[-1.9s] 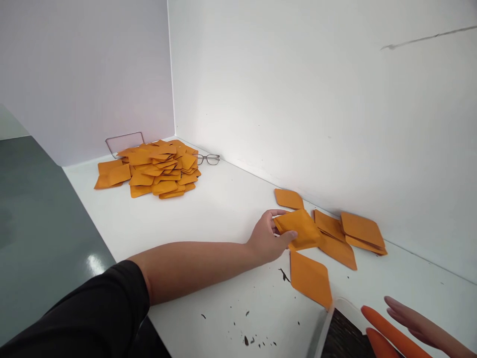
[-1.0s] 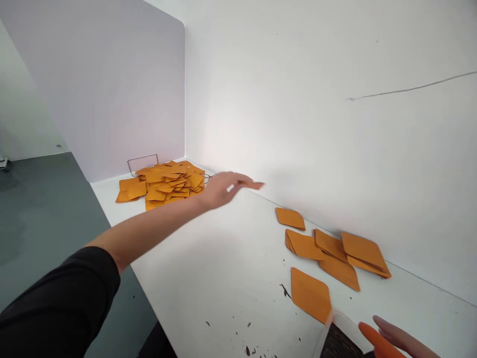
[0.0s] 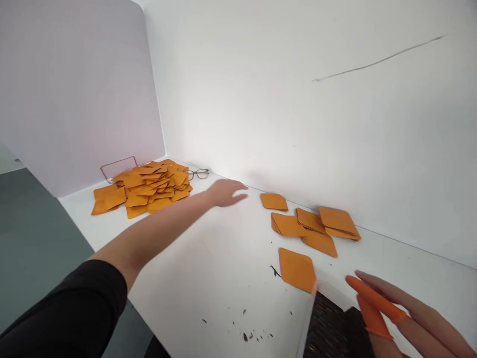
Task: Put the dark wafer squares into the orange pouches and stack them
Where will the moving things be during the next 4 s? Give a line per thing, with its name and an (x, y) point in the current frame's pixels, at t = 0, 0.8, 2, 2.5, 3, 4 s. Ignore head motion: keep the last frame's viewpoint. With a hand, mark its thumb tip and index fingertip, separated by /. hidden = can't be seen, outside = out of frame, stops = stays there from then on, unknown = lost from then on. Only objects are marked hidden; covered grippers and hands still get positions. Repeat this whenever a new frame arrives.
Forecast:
stack of orange pouches: (288, 226) (293, 235) (293, 258) (289, 267) (291, 280) (293, 258)
left hand: (241, 195)/(240, 187) (291, 228)/(287, 219) (311, 263)/(306, 236) (309, 258)/(304, 245) (280, 300)/(287, 250) (293, 284)/(292, 260)

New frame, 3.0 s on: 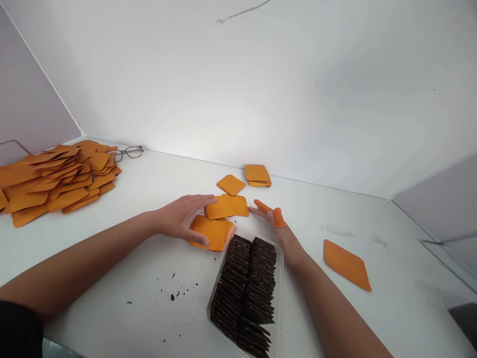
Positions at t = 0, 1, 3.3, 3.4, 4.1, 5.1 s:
stack of orange pouches: (216, 224) (222, 206) (220, 215) (219, 215) (212, 224) (205, 194)
left hand: (208, 243)/(218, 201) (222, 227)/(225, 208) (213, 225)/(224, 217) (213, 230)/(225, 216) (211, 238)/(223, 204) (211, 203)/(214, 196)
right hand: (264, 212)/(254, 206) (253, 197)/(252, 194) unknown

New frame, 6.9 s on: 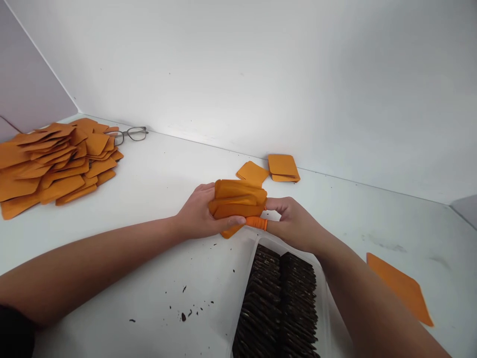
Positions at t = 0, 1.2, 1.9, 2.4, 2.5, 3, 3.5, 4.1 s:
stack of orange pouches: (238, 200) (241, 207) (242, 204) (244, 205) (244, 202) (244, 206) (244, 212) (245, 214)
left hand: (245, 221)/(243, 198) (248, 243)/(242, 199) (242, 219)/(245, 191) (236, 209)/(233, 208) (235, 207)/(228, 209) (239, 218)/(246, 191) (240, 225)/(247, 204) (242, 232)/(244, 209)
right hand: (245, 222)/(238, 212) (241, 226)/(241, 224) (244, 226)/(241, 219) (245, 226)/(243, 219) (246, 225)/(244, 221) (247, 223)/(238, 209) (245, 223)/(245, 219) (243, 226)/(243, 222)

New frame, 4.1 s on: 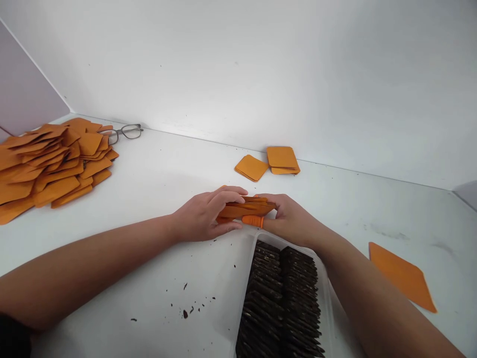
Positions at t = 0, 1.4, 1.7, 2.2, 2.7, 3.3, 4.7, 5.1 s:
stack of orange pouches: (244, 208) (237, 197) (230, 199) (232, 209) (235, 213) (231, 214) (230, 177) (226, 176)
left hand: (242, 226)/(243, 202) (217, 197)/(234, 196) (206, 202)/(229, 203) (239, 247)/(233, 209) (225, 231)/(228, 216) (216, 221)/(235, 214) (224, 185)/(219, 178) (221, 193)/(221, 178)
right hand: (242, 220)/(243, 216) (260, 202)/(250, 187) (266, 188)/(267, 177) (256, 190)/(266, 170) (246, 180)/(255, 169) (256, 179)/(262, 176) (257, 184)/(267, 197) (247, 183)/(255, 192)

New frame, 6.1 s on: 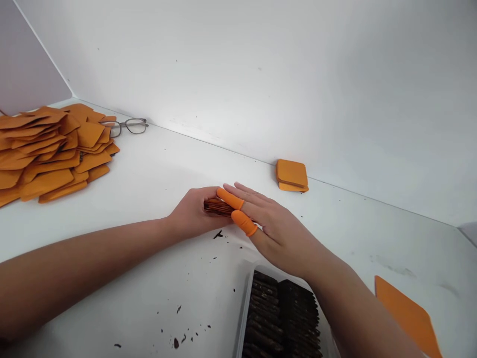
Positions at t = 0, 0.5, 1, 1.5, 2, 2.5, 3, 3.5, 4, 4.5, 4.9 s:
stack of orange pouches: (222, 206) (237, 212) (236, 214) (233, 220) (232, 209) (230, 211) (226, 205) (227, 193) (226, 191) (225, 208) (225, 208)
left hand: (239, 218)/(237, 206) (241, 225)/(231, 219) (235, 232)/(237, 224) (234, 231)/(229, 234) (238, 226)/(223, 224) (238, 228)/(239, 211) (220, 205)/(236, 195) (234, 208)/(225, 180) (228, 199)/(225, 185) (235, 212)/(209, 207) (228, 204)/(218, 195)
right hand: (235, 213)/(217, 193) (259, 213)/(245, 196) (240, 222)/(239, 200) (233, 228)/(224, 194) (253, 227)/(247, 190) (234, 243)/(242, 210) (258, 200)/(258, 187) (333, 215)/(334, 231) (317, 247)/(313, 232) (319, 248)/(312, 239) (325, 251)/(320, 239)

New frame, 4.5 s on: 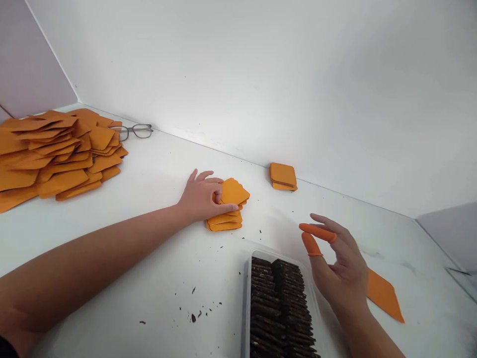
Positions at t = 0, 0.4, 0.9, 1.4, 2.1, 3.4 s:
left hand: (238, 208)/(214, 204) (231, 202)/(221, 194) (236, 212)/(237, 192) (237, 207)/(233, 203) (228, 193)/(238, 189) (227, 201)/(213, 179)
right hand: (307, 234)/(302, 228) (312, 235)/(308, 227) (310, 241)/(302, 230) (306, 236)/(298, 227) (291, 239)/(289, 231) (284, 241)/(280, 235)

